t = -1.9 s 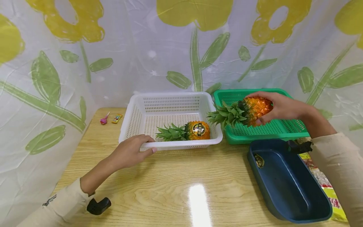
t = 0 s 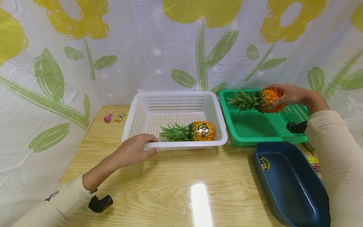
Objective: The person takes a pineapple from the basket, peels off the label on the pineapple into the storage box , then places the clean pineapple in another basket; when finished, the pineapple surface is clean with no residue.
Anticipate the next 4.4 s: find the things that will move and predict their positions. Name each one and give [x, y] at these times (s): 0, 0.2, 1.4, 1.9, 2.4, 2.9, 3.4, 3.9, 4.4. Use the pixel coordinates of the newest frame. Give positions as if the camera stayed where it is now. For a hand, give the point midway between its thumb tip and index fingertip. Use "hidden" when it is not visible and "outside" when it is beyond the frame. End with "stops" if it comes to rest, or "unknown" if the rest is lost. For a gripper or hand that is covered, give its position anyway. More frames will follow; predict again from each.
small orange pineapple: [264, 100] [266, 103] [263, 111] stops
right hand: [259, 98] [260, 102] [258, 109] [259, 108] [256, 103] [256, 100] [250, 100] [238, 105] [228, 112]

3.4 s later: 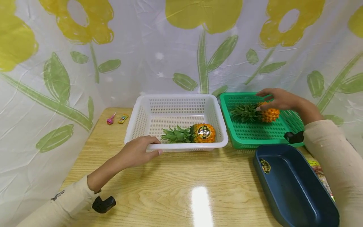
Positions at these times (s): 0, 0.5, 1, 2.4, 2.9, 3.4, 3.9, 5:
left hand: [157, 149] [157, 149] [155, 143] [136, 129] [139, 130] [137, 130] stops
right hand: [250, 102] [239, 107] [228, 114] [204, 126] [196, 127] [192, 128] stops

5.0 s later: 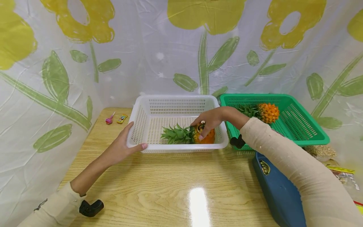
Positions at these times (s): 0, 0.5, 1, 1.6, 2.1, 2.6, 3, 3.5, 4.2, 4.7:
yellow-orange pineapple with bright green leaves: [195, 134] [194, 133] [194, 133] [194, 133] [193, 132] [194, 129] [193, 125] [195, 124] [199, 136] [201, 144]
round black and gold label: [201, 127] [199, 125] [198, 125] [197, 124] [196, 124] [199, 120] [201, 117] [206, 117] [212, 129] [217, 137]
right hand: [190, 131] [190, 130] [189, 130] [190, 131] [189, 129] [190, 126] [190, 123] [192, 122] [197, 133] [202, 142]

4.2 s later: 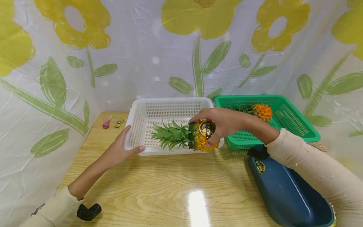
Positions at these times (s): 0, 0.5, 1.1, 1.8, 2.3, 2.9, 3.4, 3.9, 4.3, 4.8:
yellow-orange pineapple with bright green leaves: [195, 136] [196, 144] [197, 171] [196, 186] [194, 188] [193, 187] stops
round black and gold label: [206, 129] [212, 137] [212, 163] [208, 180] [206, 182] [205, 180] stops
left hand: [134, 134] [135, 134] [136, 134] [137, 134] [135, 134] [135, 134] [132, 134] [135, 132] [158, 152] [175, 177]
right hand: [193, 133] [197, 142] [196, 168] [196, 183] [194, 185] [193, 183] stops

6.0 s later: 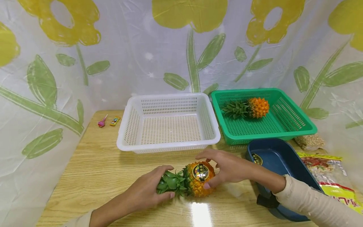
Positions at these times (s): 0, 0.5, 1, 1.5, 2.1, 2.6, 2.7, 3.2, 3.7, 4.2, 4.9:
round black and gold label: [200, 172] [200, 172] [200, 173] [201, 173] [201, 173] [207, 159] [210, 158] [232, 152] [249, 155] [267, 160] [274, 176]
right hand: [194, 170] [193, 169] [195, 170] [195, 169] [195, 168] [206, 159] [209, 157] [227, 149] [242, 149] [259, 154] [266, 171]

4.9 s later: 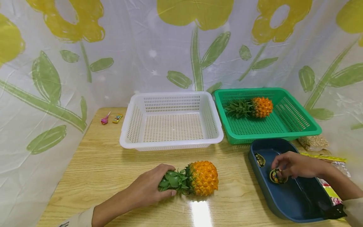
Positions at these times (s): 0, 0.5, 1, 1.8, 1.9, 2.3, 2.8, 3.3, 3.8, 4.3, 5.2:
yellow-orange pineapple with bright green leaves: [193, 179] [194, 179] [194, 179] [194, 179] [194, 179] [193, 179] [193, 179] [192, 179] [191, 179] [191, 179] [205, 172]
left hand: [172, 179] [172, 179] [172, 179] [172, 179] [172, 180] [172, 179] [172, 179] [172, 179] [172, 179] [172, 178] [172, 168]
right hand: [269, 171] [267, 172] [264, 163] [237, 166] [231, 166] [212, 166] [194, 173] [187, 178] [187, 177] [188, 177] [200, 170]

